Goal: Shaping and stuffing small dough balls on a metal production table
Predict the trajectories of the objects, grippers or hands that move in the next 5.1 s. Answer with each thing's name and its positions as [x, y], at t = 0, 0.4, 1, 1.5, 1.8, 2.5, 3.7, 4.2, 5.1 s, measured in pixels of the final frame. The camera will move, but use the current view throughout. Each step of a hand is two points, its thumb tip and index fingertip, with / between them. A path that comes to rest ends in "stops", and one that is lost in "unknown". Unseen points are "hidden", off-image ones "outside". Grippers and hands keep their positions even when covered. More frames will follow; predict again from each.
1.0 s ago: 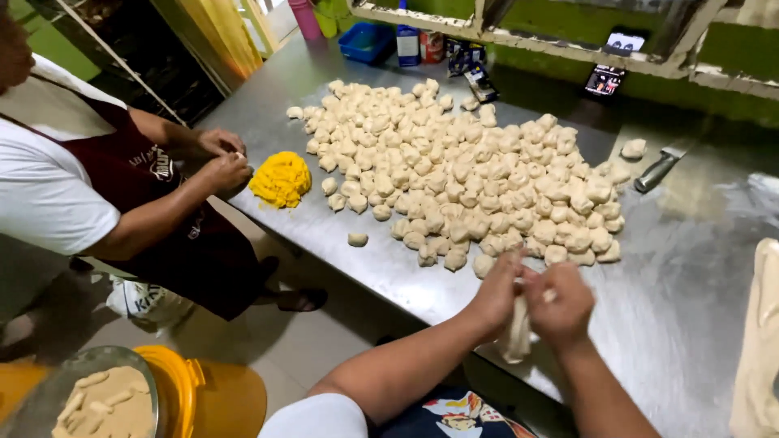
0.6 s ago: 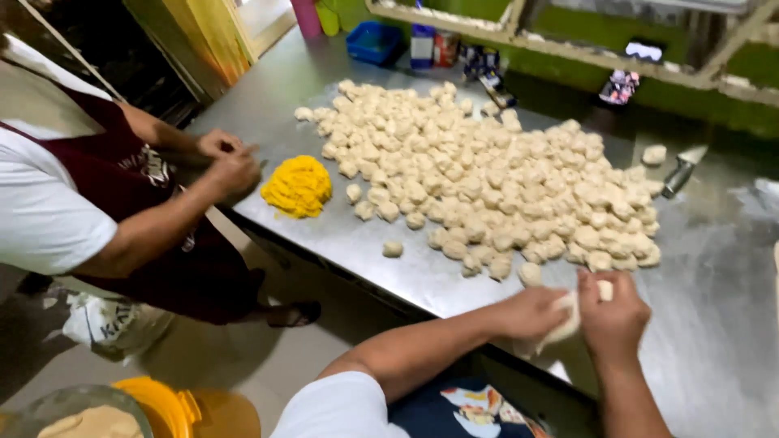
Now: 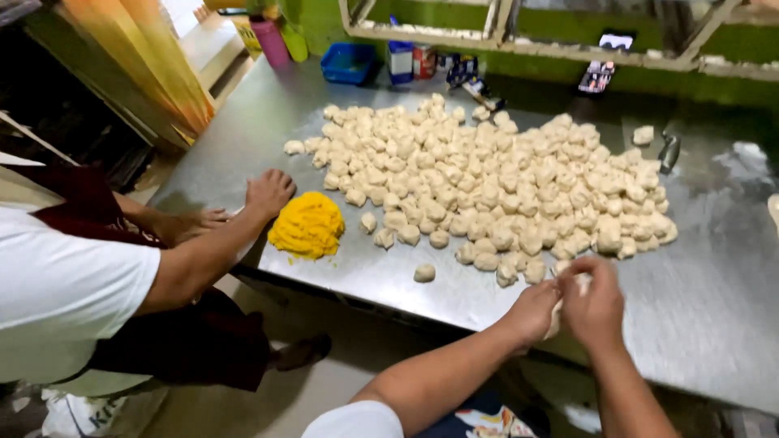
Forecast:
short piece of dough: [554, 319] [669, 381] [587, 319] [544, 376] [528, 330] hidden hidden hidden hidden
long dough strip: [774, 213] [774, 213] [774, 213] [774, 213] [774, 213] [774, 213] [757, 277] [774, 349] [555, 343]
small dough ball: [582, 282] [620, 257] [650, 261] stops
left hand: [558, 288]/[567, 299] [678, 381]/[679, 369] [585, 325]/[555, 285] [544, 316]/[548, 302] [515, 309]/[531, 323] [531, 315]/[550, 316] [541, 411]/[538, 437] [642, 360]/[639, 320] [466, 297]/[449, 278]
right hand: [571, 279]/[575, 269] [596, 262]/[626, 249] [590, 331]/[581, 296] [548, 333]/[555, 329] [511, 328]/[523, 309] [542, 340]/[549, 338] [725, 226]/[723, 223] [706, 347]/[712, 306] [684, 381]/[693, 353]

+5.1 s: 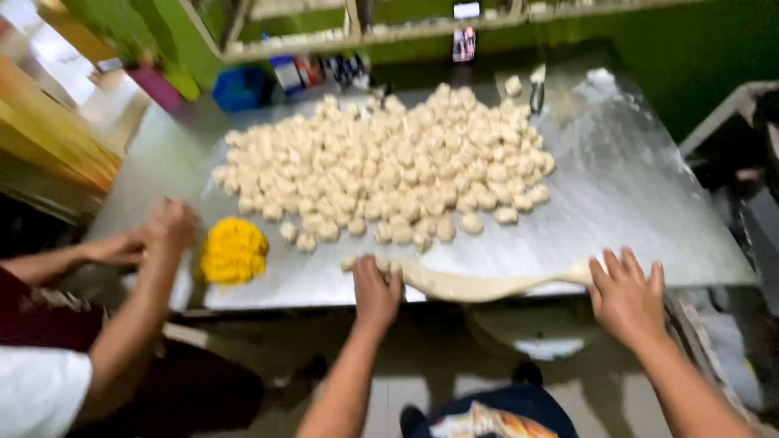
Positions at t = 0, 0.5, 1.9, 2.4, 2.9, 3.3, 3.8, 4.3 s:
long dough strip: [475, 287] [485, 258] [434, 254] [456, 259] [471, 249] [449, 254] [434, 259] [458, 250]
left hand: [396, 271]/[377, 258] [434, 246]/[420, 248] [498, 223]/[515, 238] [526, 242]/[531, 255] [521, 232]/[526, 228] [526, 253]/[529, 259] [508, 251]/[516, 271] [567, 268]/[571, 269]
right hand: [592, 287]/[593, 261] [521, 180]/[535, 161] [489, 223]/[506, 224] [530, 204]/[538, 205] [517, 221]/[529, 232] [519, 211]/[533, 218] [518, 215]/[525, 233] [521, 193]/[530, 189]

